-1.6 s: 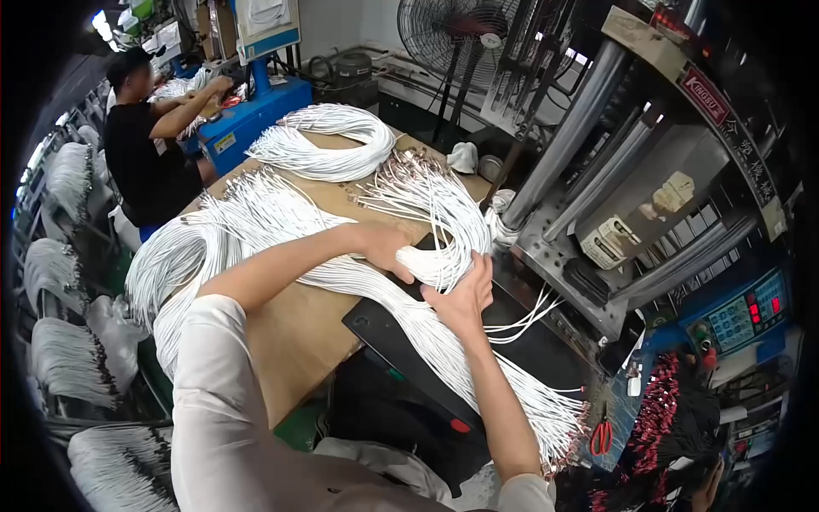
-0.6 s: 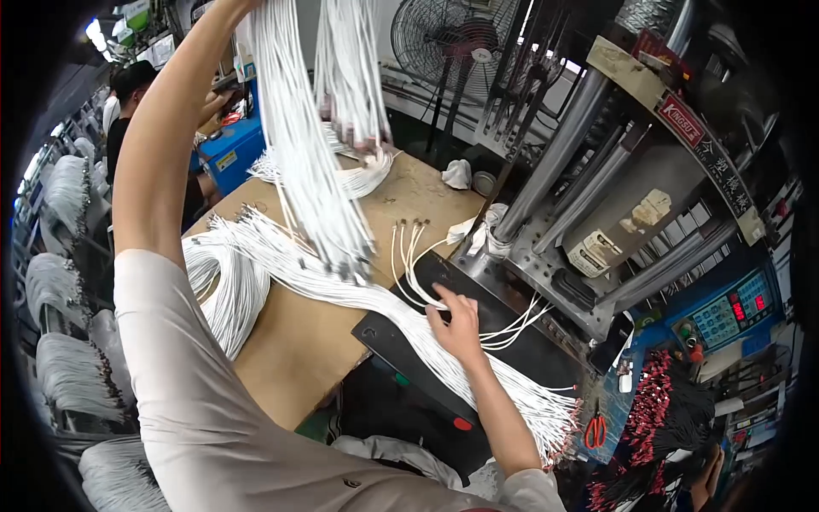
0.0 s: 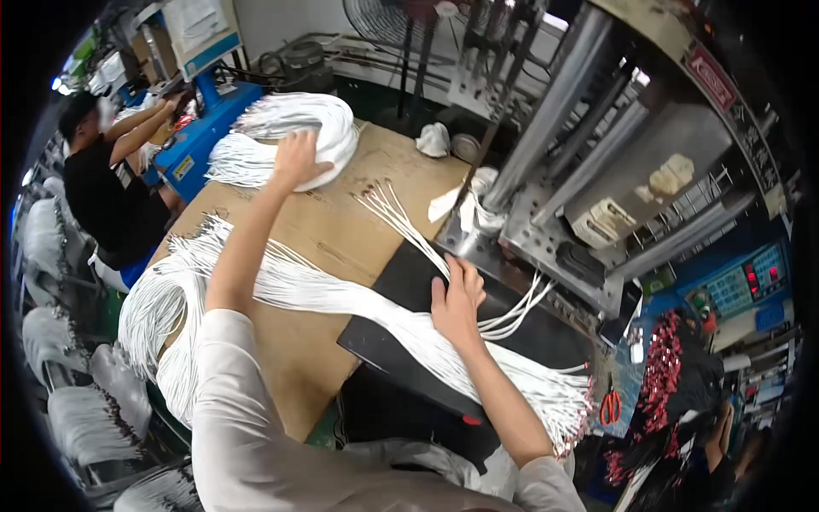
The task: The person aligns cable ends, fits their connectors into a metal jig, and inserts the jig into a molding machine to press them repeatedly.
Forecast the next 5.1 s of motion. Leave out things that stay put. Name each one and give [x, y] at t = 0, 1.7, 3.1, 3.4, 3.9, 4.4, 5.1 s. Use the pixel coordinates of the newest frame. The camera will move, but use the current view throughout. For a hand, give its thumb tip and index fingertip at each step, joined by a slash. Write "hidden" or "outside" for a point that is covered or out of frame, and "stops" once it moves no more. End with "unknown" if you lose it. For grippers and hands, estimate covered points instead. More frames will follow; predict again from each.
looped bundle of white cables: [314, 134] [328, 159] stops
metal jig bar: hidden [559, 303] [559, 303] [554, 297] [557, 310] [561, 312] [539, 330]
left hand: [325, 167]/[313, 133] [489, 352]/[487, 344] [562, 367]/[557, 374] [542, 347]/[541, 349] [540, 352]/[537, 352] [538, 350]/[532, 349] [544, 357]/[534, 362]

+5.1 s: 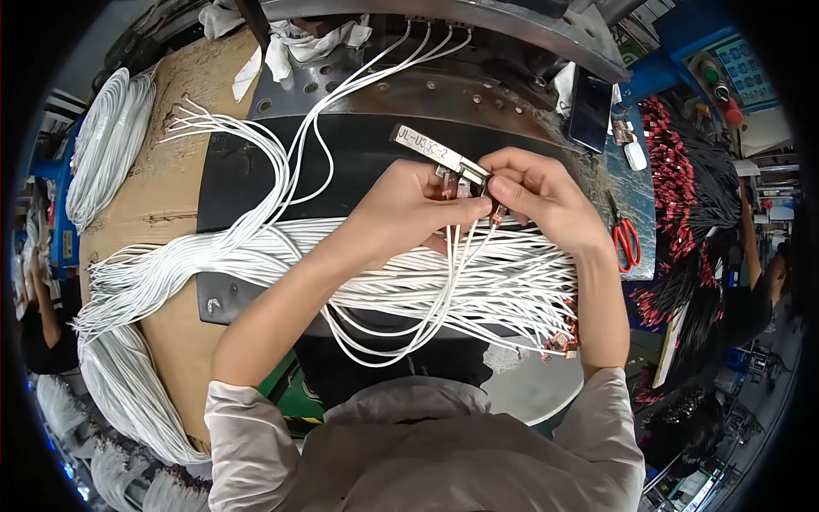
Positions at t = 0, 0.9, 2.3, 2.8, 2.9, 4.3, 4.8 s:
metal jig bar: [458, 163] [478, 161] [481, 161] hidden hidden hidden hidden
set of four white cables: [403, 348] [431, 326] hidden [408, 191] [404, 182] [385, 179] [390, 177]
left hand: [487, 206]/[475, 218] [446, 159]/[436, 155] [507, 279]/[502, 237] [505, 146]/[492, 139] [484, 99]/[484, 97] [390, 56]/[407, 19] [393, 57]/[408, 23]
right hand: [490, 183]/[475, 173] [492, 129]/[483, 104] [553, 169]/[549, 147] [514, 58]/[507, 49] [514, 34]/[508, 26] [413, 52]/[421, 46] [420, 41]/[427, 40]

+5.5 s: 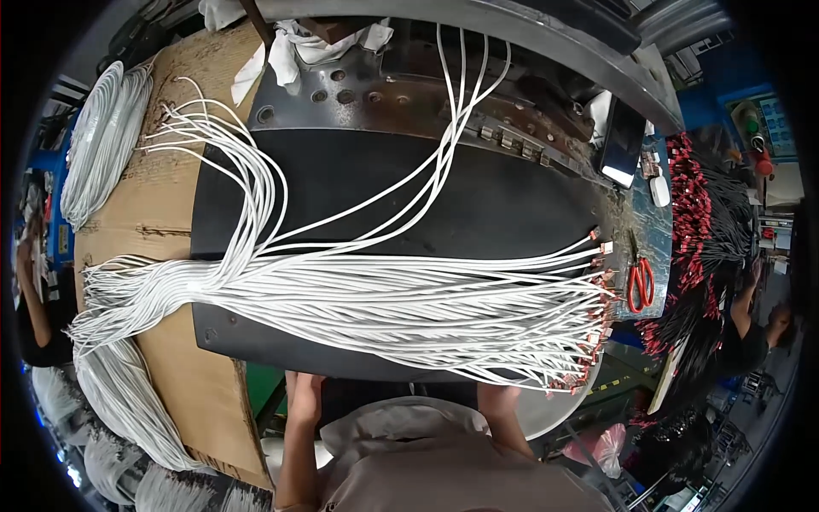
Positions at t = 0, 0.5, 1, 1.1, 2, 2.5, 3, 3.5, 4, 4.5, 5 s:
metal jig bar: [518, 146] [518, 146] [518, 146] [518, 146] [518, 146] [518, 146] [504, 132] [493, 147] [486, 149] [497, 149] [483, 155]
set of four white cables: [403, 207] [403, 207] [403, 207] [369, 144] [294, 134] stops
set of four white cables: hidden hidden hidden hidden [406, 229] [462, 204] [396, 362] [396, 375] [398, 377] stops
left hand: [312, 365]/[320, 345] [309, 345]/[299, 323] [415, 256]/[450, 230] [361, 194]/[384, 165] [374, 251]/[362, 245] [442, 229]/[429, 224] [546, 230]/[544, 236] [491, 235]/[485, 230] stops
right hand: [498, 365]/[486, 348] [513, 362]/[493, 336] [439, 434]/[403, 390] [455, 373]/[426, 291] [472, 281]/[467, 248] [634, 220]/[616, 217] [540, 173]/[528, 152] [516, 174]/[513, 169] [520, 176]/[497, 184] [525, 170]/[501, 176] [519, 184]/[502, 195]

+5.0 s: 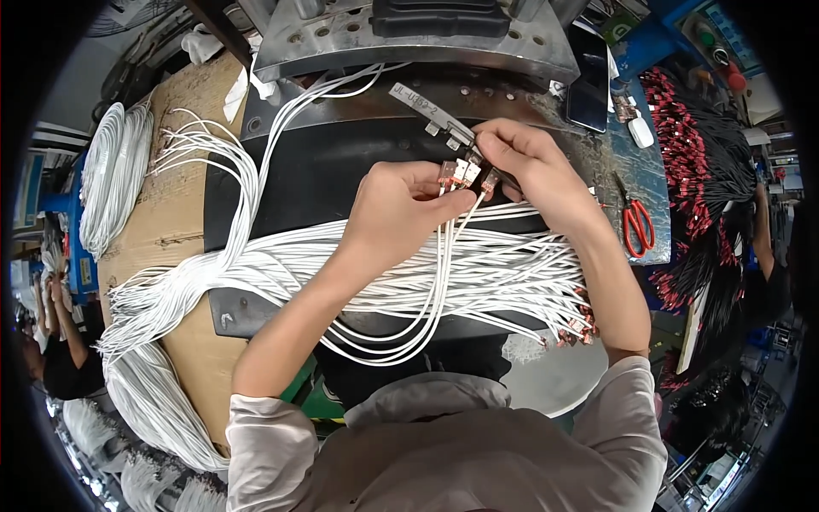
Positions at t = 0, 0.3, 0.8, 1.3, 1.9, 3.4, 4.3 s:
metal jig bar: [445, 123] [440, 125] [450, 141] [458, 158] [492, 146] [454, 92] hidden
set of four white cables: [274, 132] [274, 132] [274, 132] [274, 132] [299, 119] hidden hidden
set of four white cables: [403, 351] [403, 348] [408, 348] [411, 348] [448, 306] [468, 178] [405, 98]
left hand: [466, 196]/[461, 192] [463, 183]/[461, 180] [461, 183]/[464, 195] [464, 183]/[465, 198] [428, 68]/[433, 44] [512, 205]/[482, 190] [446, 159]/[427, 123]
right hand: [480, 140]/[469, 155] [476, 147]/[466, 148] [473, 180]/[468, 159] [485, 188]/[476, 161] [501, 18]/[491, 12] [498, 96]/[484, 86] [496, 174]/[475, 138]

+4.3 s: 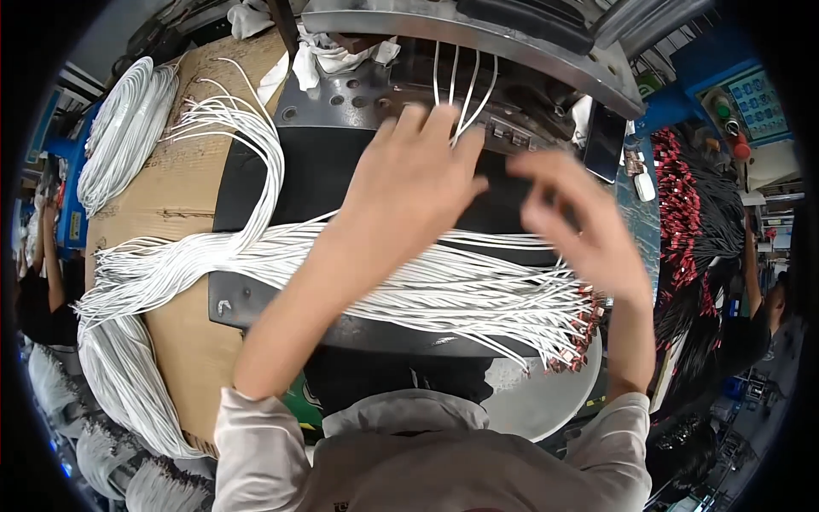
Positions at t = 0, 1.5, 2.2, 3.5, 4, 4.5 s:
metal jig bar: [518, 136] [518, 136] [518, 136] [511, 151] [508, 154] [500, 156]
set of four white cables: [461, 122] [427, 174] [332, 139] stops
set of four white cables: hidden [472, 232] [451, 204] [404, 349] [396, 358] [408, 356]
left hand: [486, 189]/[477, 150] [412, 210]/[437, 186] [411, 214]/[407, 204] [498, 215]/[497, 212] [504, 231]/[501, 222] [501, 222]/[493, 219]
right hand: [534, 214]/[519, 176] [530, 255]/[530, 237] [544, 226]/[548, 219] [523, 167]/[536, 167] [531, 169]/[513, 181] [522, 182]/[505, 186]

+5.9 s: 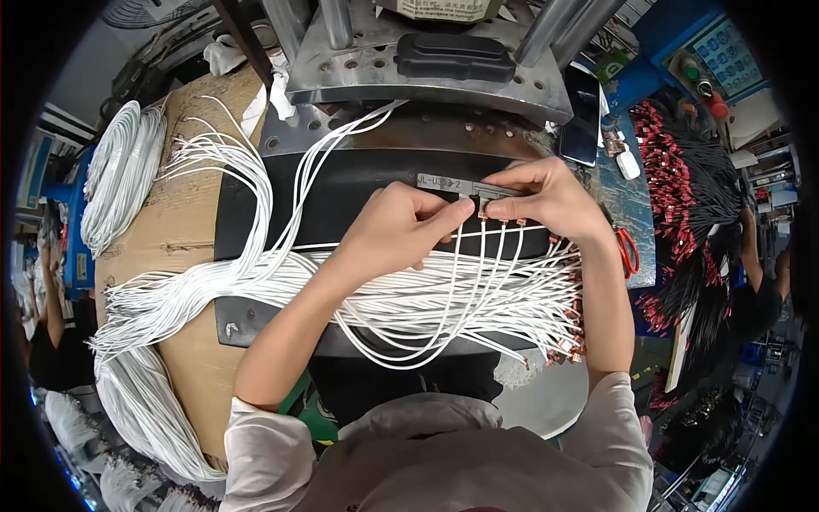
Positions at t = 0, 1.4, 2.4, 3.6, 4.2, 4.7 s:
metal jig bar: [473, 188] [473, 178] [465, 173] hidden hidden hidden
set of four white cables: [422, 353] [440, 327] [437, 328] [397, 210] stops
left hand: [463, 202]/[456, 224] [428, 113]/[428, 107] [514, 275]/[495, 240] [409, 404]/[435, 333] [329, 350]/[321, 338] [357, 374]/[360, 361]
right hand: [492, 205]/[481, 183] [489, 70]/[489, 64] [515, 185]/[504, 162] [510, 422]/[471, 384] [519, 346]/[505, 318] [451, 385]/[440, 364]

